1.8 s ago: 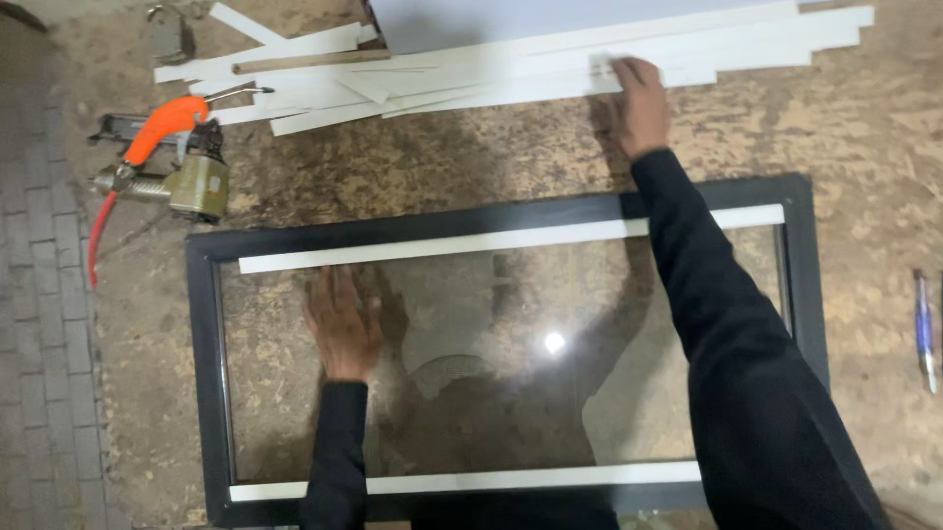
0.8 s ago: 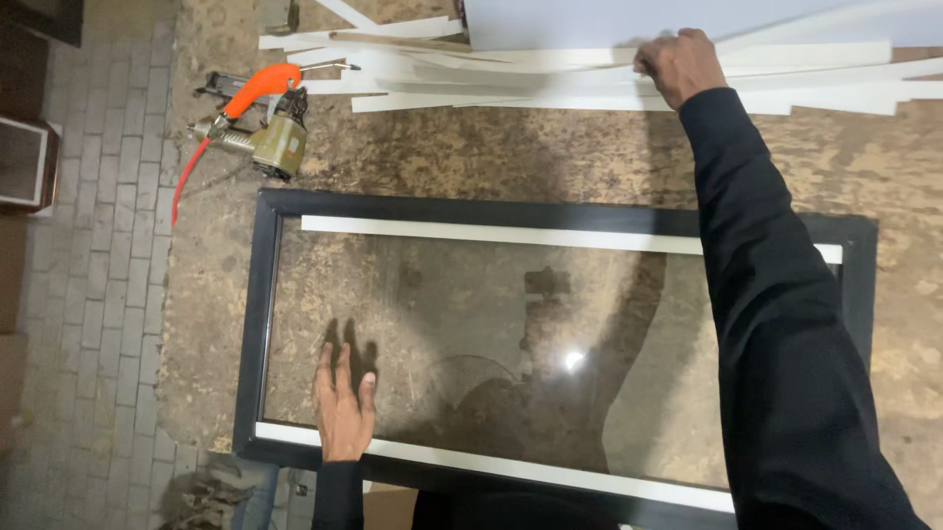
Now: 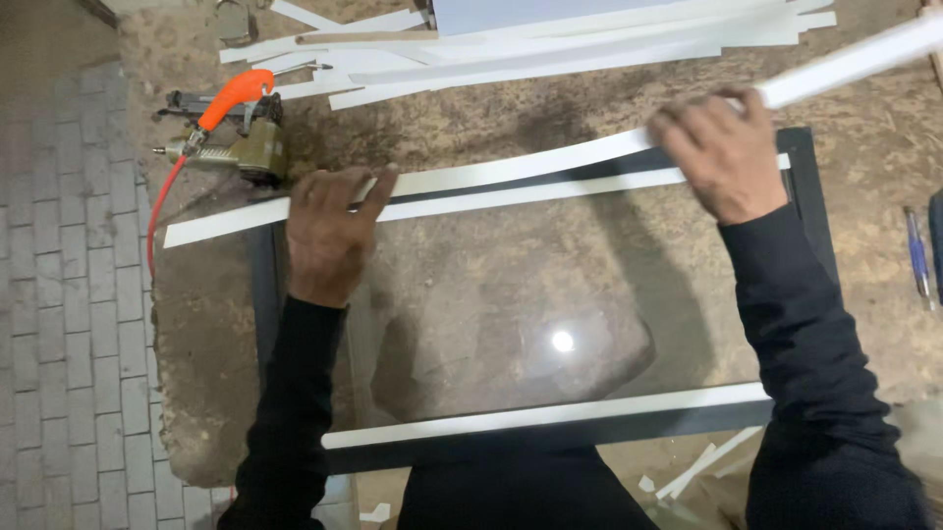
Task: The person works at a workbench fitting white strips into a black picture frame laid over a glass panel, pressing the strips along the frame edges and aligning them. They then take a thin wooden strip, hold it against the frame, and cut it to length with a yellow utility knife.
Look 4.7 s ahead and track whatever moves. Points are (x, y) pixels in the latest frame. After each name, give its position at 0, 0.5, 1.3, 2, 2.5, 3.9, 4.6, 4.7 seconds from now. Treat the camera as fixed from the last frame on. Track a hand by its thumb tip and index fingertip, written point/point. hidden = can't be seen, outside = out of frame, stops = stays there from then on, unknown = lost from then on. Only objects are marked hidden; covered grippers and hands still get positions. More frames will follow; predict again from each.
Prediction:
long white strip: (567, 156) (559, 193) (547, 191) (526, 197) (532, 197) (556, 193) (551, 194) (546, 191)
left hand: (364, 203)/(388, 171) (379, 227)/(396, 199) (351, 235)/(336, 214) (342, 242)/(329, 224) (353, 240)/(344, 226) (349, 238)/(332, 223) (326, 231)/(290, 222) (322, 226)/(283, 218)
right hand: (671, 128)/(664, 124) (652, 180)/(644, 158) (638, 175)/(627, 147) (664, 181)/(704, 163) (685, 165)/(722, 155) unknown

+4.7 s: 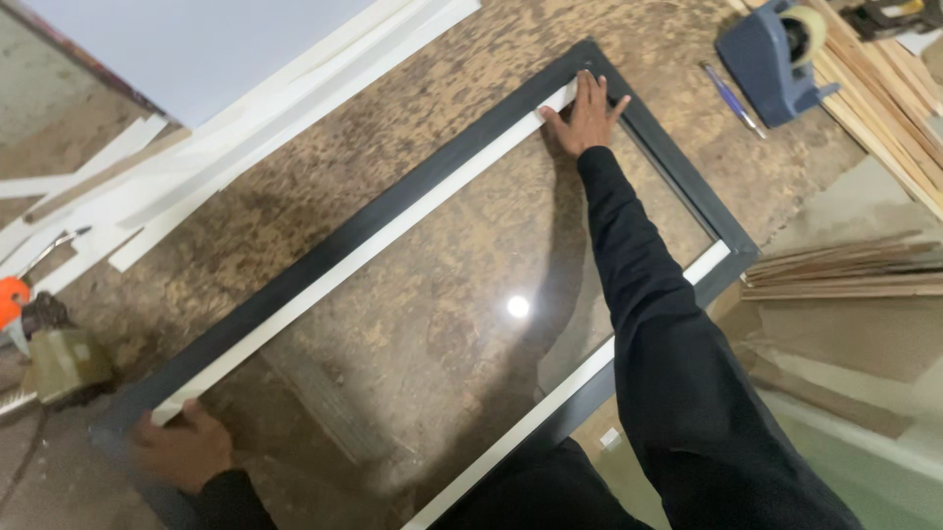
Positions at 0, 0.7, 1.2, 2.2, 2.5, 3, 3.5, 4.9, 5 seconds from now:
thin wooden strip: hidden hidden hidden (895, 71) (938, 83) (767, 123) (638, 151) (779, 101) (769, 113)
yellow utility knife: hidden outside outside outside outside outside outside (763, 131) (767, 131)
left hand: (187, 394)/(136, 413) (373, 352)/(337, 348) (520, 309)/(479, 304) (648, 264)/(615, 239) (687, 243)/(645, 217) (820, 154)/(800, 133) (669, 195)/(647, 183) (780, 178)/(764, 169) (770, 187)/(754, 182)
right hand: (526, 97)/(578, 49) (708, 195)/(726, 172) (917, 72)/outside (910, 91)/(910, 89) outside/(934, 117) (793, 183)/(765, 197) outside (829, 68)/(776, 62) (826, 78)/(774, 71)

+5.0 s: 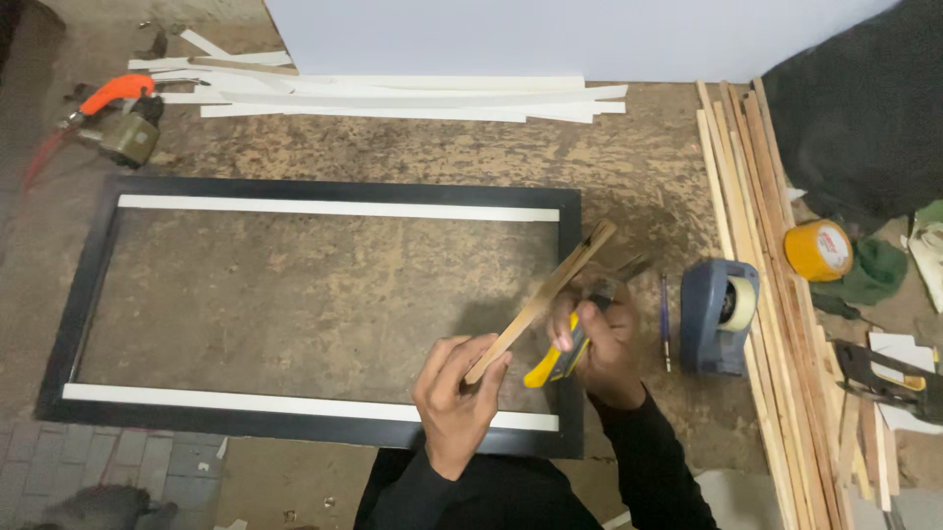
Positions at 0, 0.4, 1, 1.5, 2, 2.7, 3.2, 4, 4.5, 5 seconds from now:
thin wooden strip: (541, 302) (485, 284) (439, 281) (389, 369) (359, 346) (377, 314) (294, 335) (350, 314) (337, 280) (332, 270)
yellow utility knife: (575, 331) (532, 281) (504, 276) (450, 340) (416, 326) (307, 370) (265, 348) (290, 325) (284, 313) (318, 315)
left hand: (504, 355)/(490, 339) (435, 379)/(406, 340) (366, 386)/(340, 358) (354, 367)/(294, 330) (392, 391)/(358, 354) (281, 392)/(279, 353) (208, 348)/(222, 319) (274, 322)/(270, 291) (274, 304)/(265, 278) (306, 310)/(292, 274)
right hand: (592, 308)/(573, 279) (519, 254)/(531, 234) (472, 250)/(496, 228) (404, 348)/(399, 335) (379, 313)/(376, 303) (361, 282)/(361, 269) (279, 295)/(284, 294) (342, 277)/(349, 265) (336, 250)/(351, 225) (331, 244)/(336, 225)

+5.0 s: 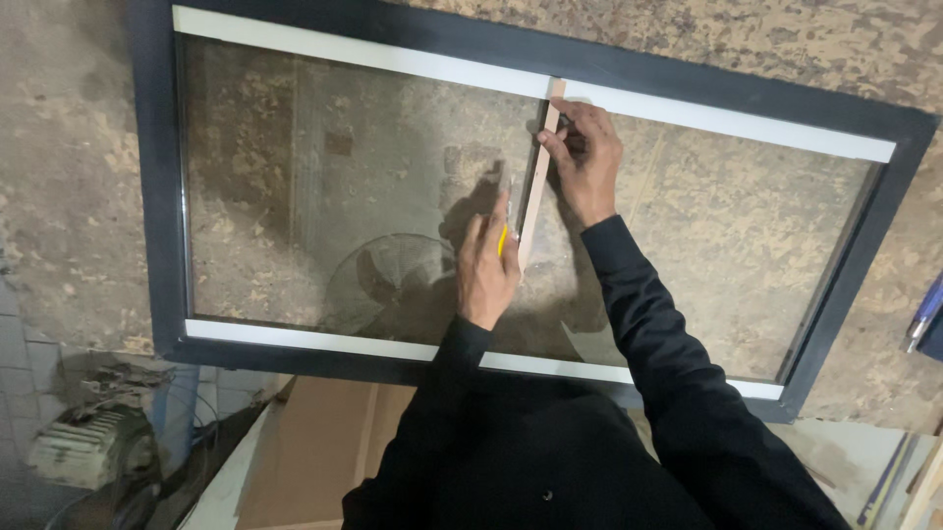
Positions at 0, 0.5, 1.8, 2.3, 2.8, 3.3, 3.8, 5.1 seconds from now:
thin wooden strip: (539, 177) (544, 168) (548, 165) (545, 169) (548, 167) (558, 151) (556, 144) (541, 184)
yellow utility knife: (504, 233) (519, 240) (526, 228) (522, 220) (527, 135) (537, 134) (538, 135) hidden
left hand: (511, 238)/(502, 189) (537, 257)/(522, 203) (528, 258)/(531, 204) (532, 255)/(525, 201) (534, 168)/(527, 109) (545, 171)/(541, 113) (550, 174)/(541, 114) (533, 134)/(535, 91)
right hand: (541, 134)/(555, 104) (540, 132)/(559, 102) (535, 190)/(562, 108) (533, 218)/(562, 114) (539, 223)/(561, 114) (552, 233)/(561, 118) (549, 232)/(561, 121) (533, 242)/(555, 119)

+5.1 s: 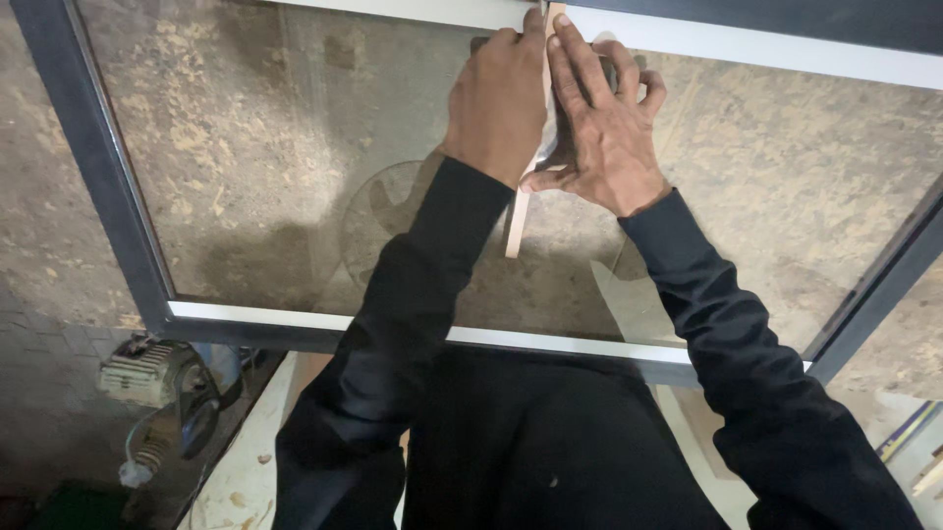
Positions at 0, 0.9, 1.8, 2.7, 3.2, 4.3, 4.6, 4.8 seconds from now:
thin wooden strip: (539, 132) (553, 21) (549, 63) (558, 19) (557, 21) (560, 16) (557, 23) (555, 29)
yellow utility knife: hidden (464, 171) (457, 206) (474, 184) (480, 192) (479, 186) (473, 200) (474, 212)
left hand: (529, 66)/(530, 5) (551, 81)/(532, 13) (534, 107)/(519, 43) (550, 79)/(530, 15) (545, 93)/(530, 25) (567, 83)/(538, 27) (570, 102)/(543, 68) (555, 111)/(533, 67)
right hand: (532, 202)/(557, 46) (539, 184)/(550, 77) (548, 184)/(556, 44) (550, 190)/(557, 47) (547, 181)/(560, 51) (555, 164)/(549, 60) (563, 171)/(556, 52) (563, 162)/(557, 54)

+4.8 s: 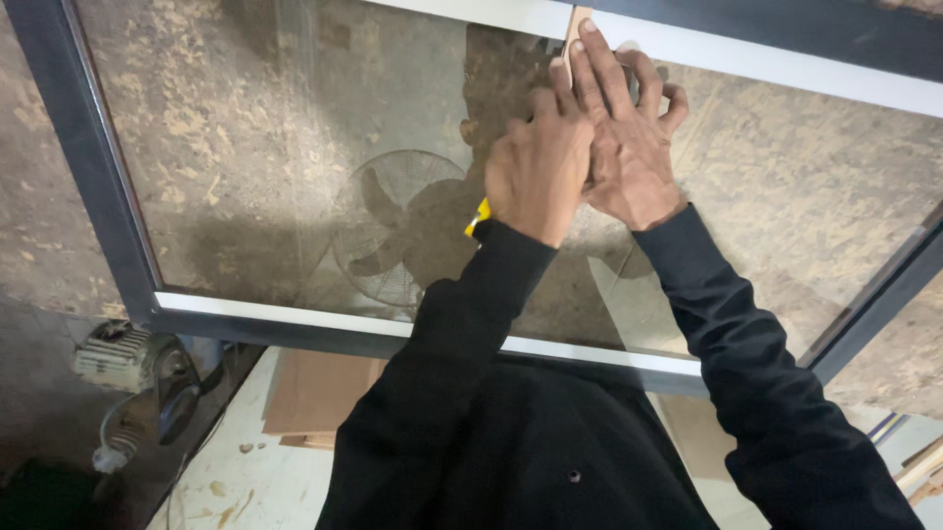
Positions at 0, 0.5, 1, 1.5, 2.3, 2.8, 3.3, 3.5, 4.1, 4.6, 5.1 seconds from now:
yellow utility knife: (480, 213) (481, 188) (485, 176) (480, 200) (484, 183) (486, 169) (480, 209) (472, 204) (485, 184) (482, 171) (475, 208)
left hand: (569, 115)/(551, 68) (560, 88)/(550, 19) (587, 71)/(561, 16) (576, 100)/(557, 56) (571, 83)/(553, 19) (585, 66)/(568, 17) (573, 117)/(555, 93) (564, 109)/(551, 47) (571, 82)/(554, 20) (589, 69)/(566, 26) (568, 114)/(555, 74)
right hand: (571, 166)/(575, 56) (552, 194)/(582, 51) (563, 178)/(568, 70) (574, 174)/(574, 58) (562, 193)/(580, 48) (564, 179)/(565, 67) (568, 166)/(573, 58) (564, 172)/(582, 51) (555, 193)/(577, 51) (562, 193)/(565, 76) (568, 179)/(579, 53)

